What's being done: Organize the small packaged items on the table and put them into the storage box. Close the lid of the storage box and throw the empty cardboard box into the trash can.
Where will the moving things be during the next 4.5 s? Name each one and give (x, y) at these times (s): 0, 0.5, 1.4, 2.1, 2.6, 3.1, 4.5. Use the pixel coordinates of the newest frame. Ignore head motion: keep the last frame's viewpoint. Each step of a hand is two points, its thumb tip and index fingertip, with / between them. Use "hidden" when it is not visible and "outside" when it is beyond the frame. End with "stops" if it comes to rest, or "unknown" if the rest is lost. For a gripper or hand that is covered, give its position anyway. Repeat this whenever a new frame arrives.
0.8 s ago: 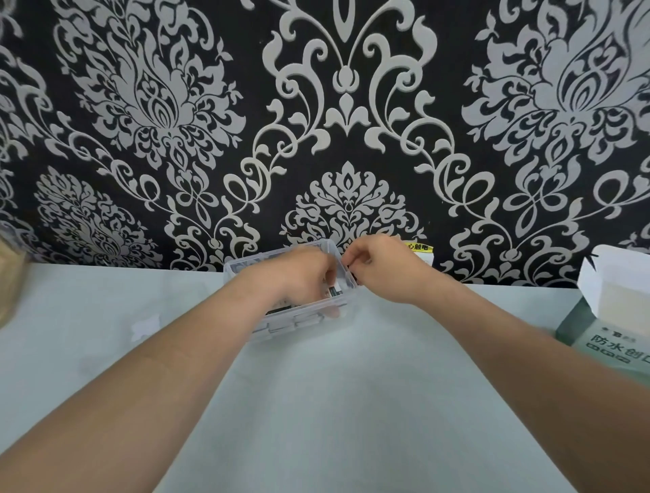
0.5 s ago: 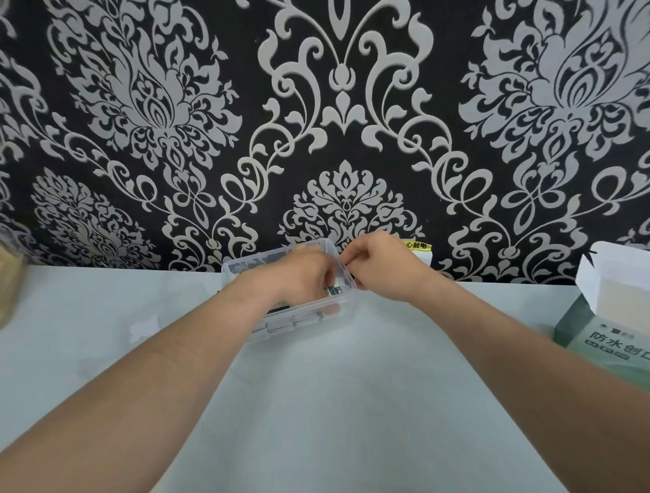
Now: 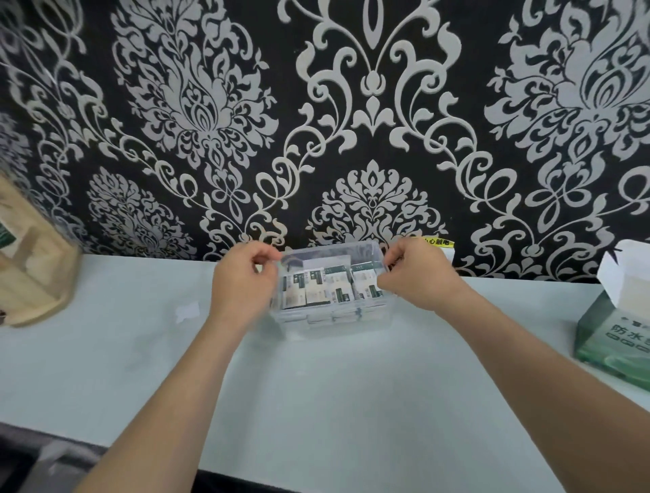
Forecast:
clear plastic storage box: (332, 291) (366, 319) (378, 332) (378, 332) (378, 332) (377, 333) (365, 320)
clear plastic lid with sticker: (195, 321) (212, 320) (399, 241) (380, 290) (374, 299) (374, 302) (361, 294)
left hand: (268, 262)/(281, 257) (273, 326)/(271, 300) (356, 268)/(398, 241) (324, 278)/(326, 279) (306, 283)/(299, 312) (316, 307)/(307, 300) (392, 326)/(374, 286)
right hand: (383, 278)/(383, 266) (426, 308)/(433, 283) (413, 248)/(425, 185) (434, 273)/(433, 283) (426, 277)/(433, 285) (431, 309)/(427, 295) (541, 312)/(544, 246)

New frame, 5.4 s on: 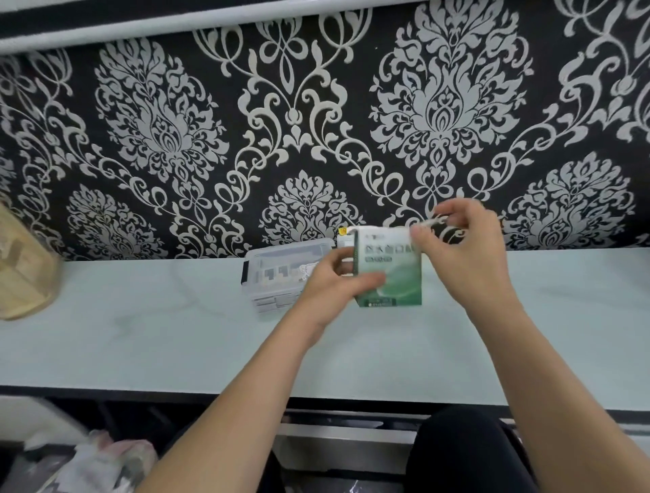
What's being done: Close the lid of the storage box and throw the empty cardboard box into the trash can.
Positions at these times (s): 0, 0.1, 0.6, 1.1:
green and white cardboard bandage box: (388, 266) (358, 244) (114, 315) outside
left hand: (384, 282)/(366, 255) (354, 266)/(342, 243) (65, 304)/(91, 291) outside
right hand: (411, 226)/(432, 208) (383, 223)/(419, 204) (109, 341)/(122, 241) (26, 469)/(5, 450)

